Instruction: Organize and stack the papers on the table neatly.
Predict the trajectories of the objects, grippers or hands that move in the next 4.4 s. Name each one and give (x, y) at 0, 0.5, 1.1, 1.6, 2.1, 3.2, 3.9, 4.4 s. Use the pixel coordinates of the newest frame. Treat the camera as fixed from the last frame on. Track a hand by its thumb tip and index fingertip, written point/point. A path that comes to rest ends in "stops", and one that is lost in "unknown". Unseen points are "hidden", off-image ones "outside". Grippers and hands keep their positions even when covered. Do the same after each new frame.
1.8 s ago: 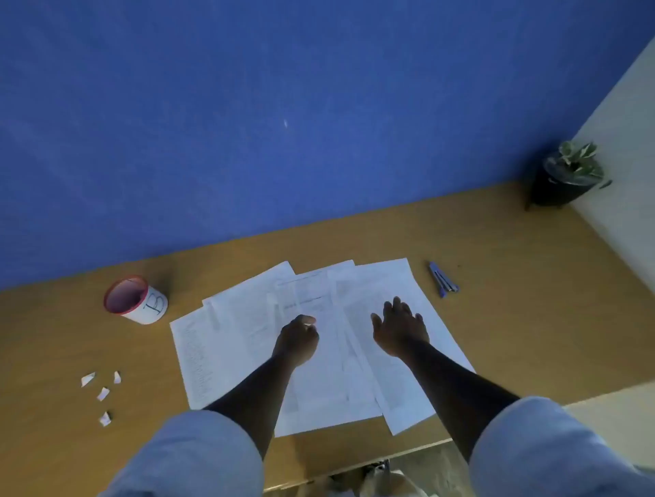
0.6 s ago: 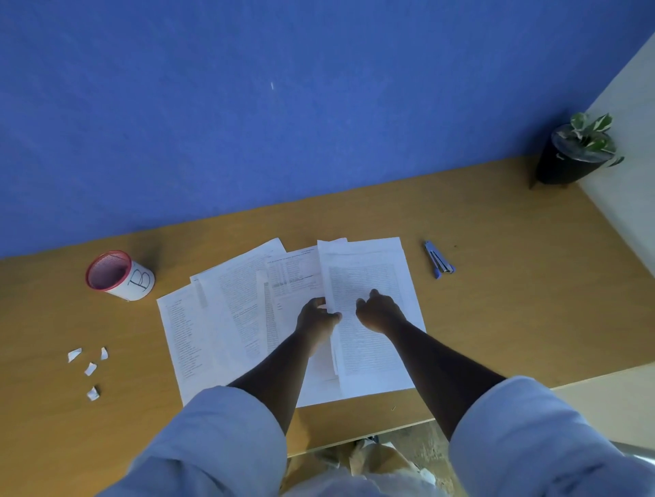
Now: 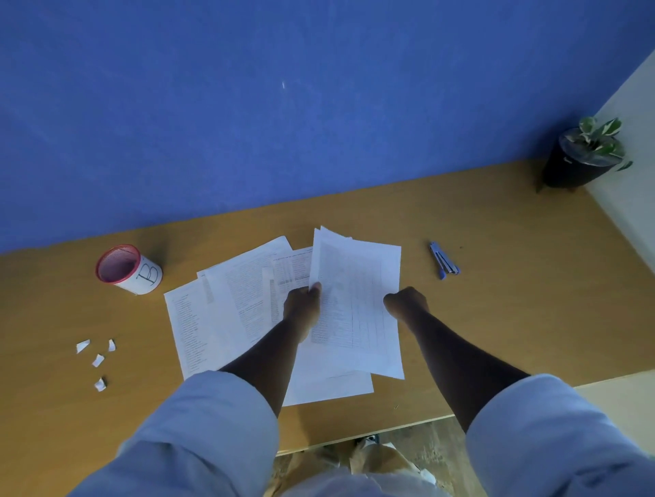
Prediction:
stack of white printed papers: (355, 302) (346, 301) (340, 285) (336, 241) (334, 243) (346, 316) (347, 316) (335, 290)
white printed form sheet: (312, 354) (312, 354) (312, 354) (312, 354) (312, 354) (312, 354) (288, 329) (271, 326)
left hand: (317, 281)/(319, 292) (308, 286)/(310, 295) (304, 289)/(297, 282) (300, 237)/(281, 221) (305, 251)/(293, 239) (295, 326)/(272, 323) (290, 312)/(292, 318) (300, 296)/(296, 286)
right hand: (394, 304)/(395, 307) (384, 305)/(385, 308) (378, 291)/(380, 284) (362, 241)/(374, 226) (360, 265)/(367, 248) (381, 311)/(385, 293) (383, 310)/(385, 294) (377, 290)/(371, 279)

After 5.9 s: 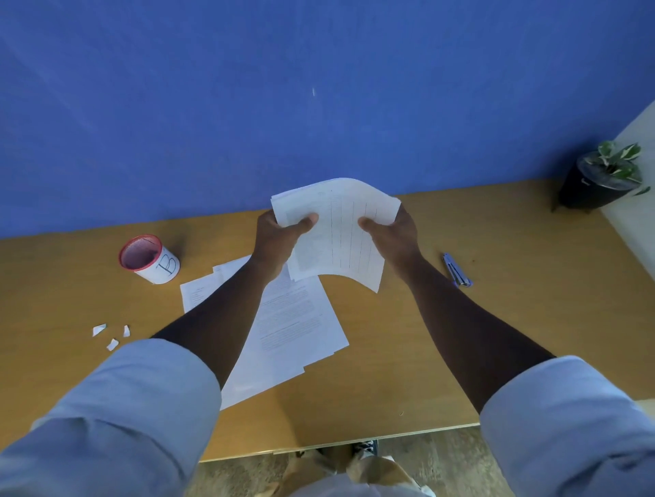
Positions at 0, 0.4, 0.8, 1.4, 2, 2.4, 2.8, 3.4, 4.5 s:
stack of white printed papers: (337, 231) (338, 233) (329, 252) (324, 281) (325, 290) (328, 289) (350, 289) (368, 286) (311, 285)
white sheets with paragraphs of text: (285, 316) (285, 316) (285, 316) (285, 316) (250, 305) (249, 305) (255, 296) (226, 263) (296, 282)
left hand: (317, 217)/(306, 205) (319, 238)/(310, 227) (292, 238)/(292, 235) (260, 302)/(215, 321) (268, 321)/(215, 326) (269, 317)/(232, 319) (241, 302)/(233, 304) (208, 286)/(205, 286) (284, 283)/(283, 278)
right hand: (363, 219)/(374, 204) (370, 255)/(369, 236) (377, 255)/(371, 251) (369, 275)/(357, 270) (368, 285)/(354, 280) (371, 284)/(357, 277) (387, 288)/(383, 278) (410, 290)/(405, 282) (357, 293)/(344, 276)

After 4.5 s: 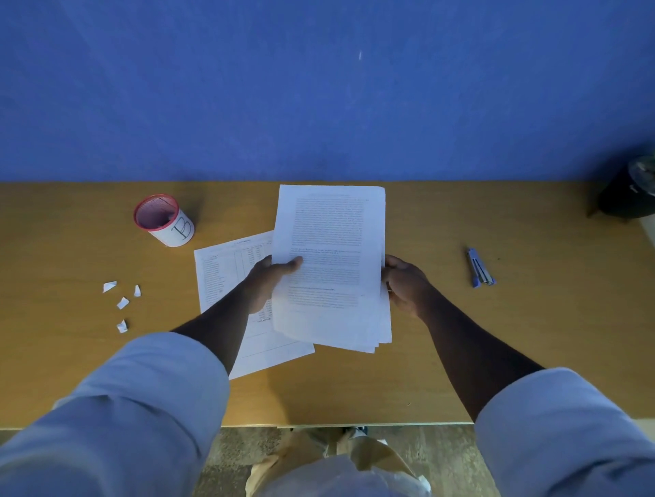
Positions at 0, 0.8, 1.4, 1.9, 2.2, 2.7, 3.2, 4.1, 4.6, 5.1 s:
stack of white printed papers: (332, 266) (338, 267) (339, 268) (369, 275) (391, 277) (380, 282) (339, 271) (368, 209) (371, 212) (374, 219)
white sheet with a table of figures: (251, 305) (251, 305) (246, 297) (258, 271) (256, 257) (293, 255) (337, 268) hidden hidden hidden
left hand: (304, 261)/(303, 256) (268, 274)/(255, 272) (246, 298)/(194, 316) (236, 280)/(232, 280) (228, 268)/(222, 268) (264, 253)/(264, 253) (314, 263)/(312, 260) (343, 213)/(336, 201) (339, 145)/(336, 159) (357, 165)/(348, 173)
right hand: (379, 280)/(367, 261) (380, 278)/(373, 263) (380, 277)/(375, 262) (412, 285)/(406, 269) (434, 290)/(429, 275) (415, 290)/(411, 277) (380, 287)/(375, 267) (391, 227)/(400, 212) (394, 207)/(406, 200) (392, 227)/(400, 222)

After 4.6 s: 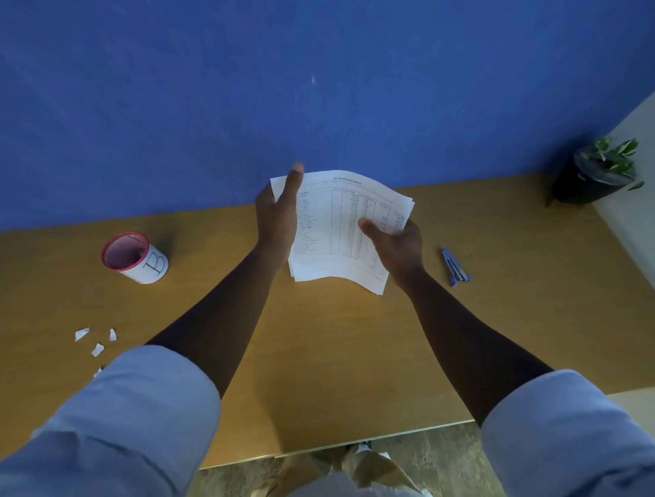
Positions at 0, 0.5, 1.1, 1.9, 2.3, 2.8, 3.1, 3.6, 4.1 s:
stack of white printed papers: (341, 227) (345, 234) (337, 232) (334, 232) (336, 237) (336, 241) (336, 257) (335, 280) (341, 276)
left hand: (301, 167)/(301, 180) (320, 185)/(314, 192) (318, 210)/(305, 197) (288, 175)/(294, 198) (314, 234)/(304, 220) (313, 242)/(303, 229) (309, 234)/(307, 228) (297, 194)/(306, 206) (316, 219)/(319, 223)
right hand: (362, 221)/(372, 212) (363, 239)/(370, 233) (358, 223)/(368, 214) (363, 200)/(365, 200) (362, 233)/(367, 228) (364, 245)/(369, 237) (364, 248)/(365, 241) (361, 272)/(360, 262) (367, 273)/(368, 263)

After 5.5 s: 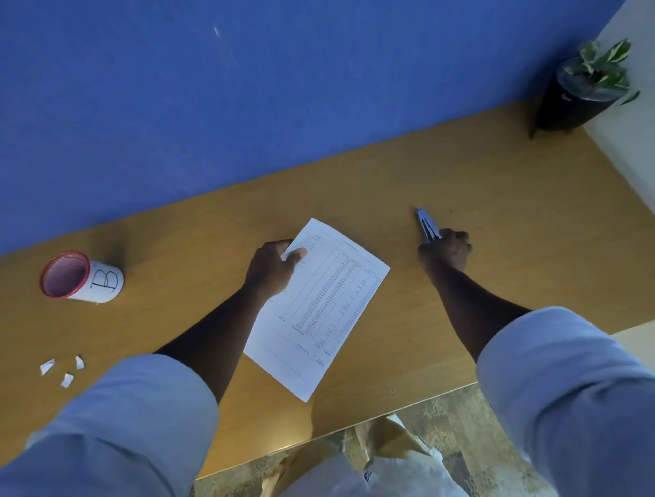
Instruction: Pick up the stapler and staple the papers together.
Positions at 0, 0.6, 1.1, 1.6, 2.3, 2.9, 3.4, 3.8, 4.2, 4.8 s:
stack of white printed papers: (315, 306) (317, 311) (309, 309) (305, 313) (307, 316) stops
small blue stapler: (429, 227) (414, 227) (363, 218) (351, 225) (338, 228) (321, 240) stops
right hand: (431, 244)/(442, 235) (412, 238)/(427, 230) (371, 195)/(371, 199) (336, 238)/(343, 233) (328, 226)/(326, 224) (311, 256)/(305, 231) (308, 251)/(305, 234) (306, 254)/(304, 234) (305, 252)/(305, 237) (307, 248)/(308, 240)

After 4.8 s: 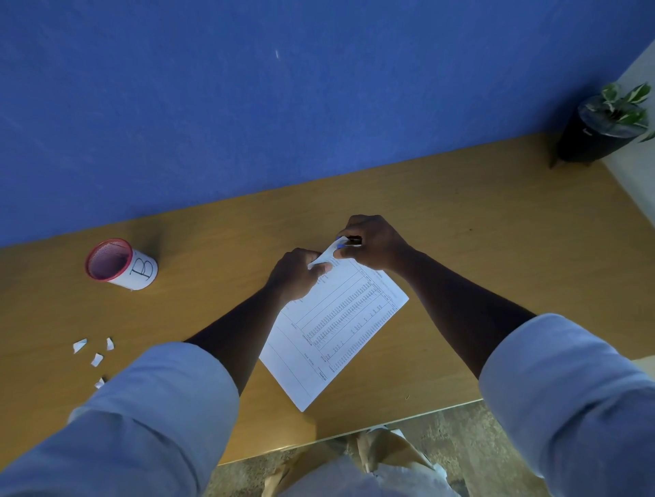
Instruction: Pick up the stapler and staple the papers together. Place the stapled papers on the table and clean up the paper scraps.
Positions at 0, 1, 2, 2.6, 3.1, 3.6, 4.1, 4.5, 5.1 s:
stack of white printed papers: (331, 322) (327, 320) (343, 310) (341, 314) (341, 309) (337, 307) (324, 304) stops
small blue stapler: (351, 243) (369, 232) (363, 229) (351, 231) (351, 228) (347, 229) (377, 247) (406, 227) (413, 237)
left hand: (329, 263)/(326, 261) (325, 263)/(328, 257) (323, 238)/(325, 217) (323, 235)/(327, 232) (321, 242)/(320, 227) (315, 263)/(321, 260) (292, 265)/(295, 267) (284, 270)/(288, 270) (286, 271)/(289, 271)
right hand: (336, 252)/(337, 244) (346, 247)/(360, 233) (339, 241)/(346, 231) (328, 245)/(334, 237) (328, 242)/(336, 233) (318, 239)/(331, 229) (370, 244)/(367, 239) (405, 233)/(408, 230) (417, 246)/(420, 240)

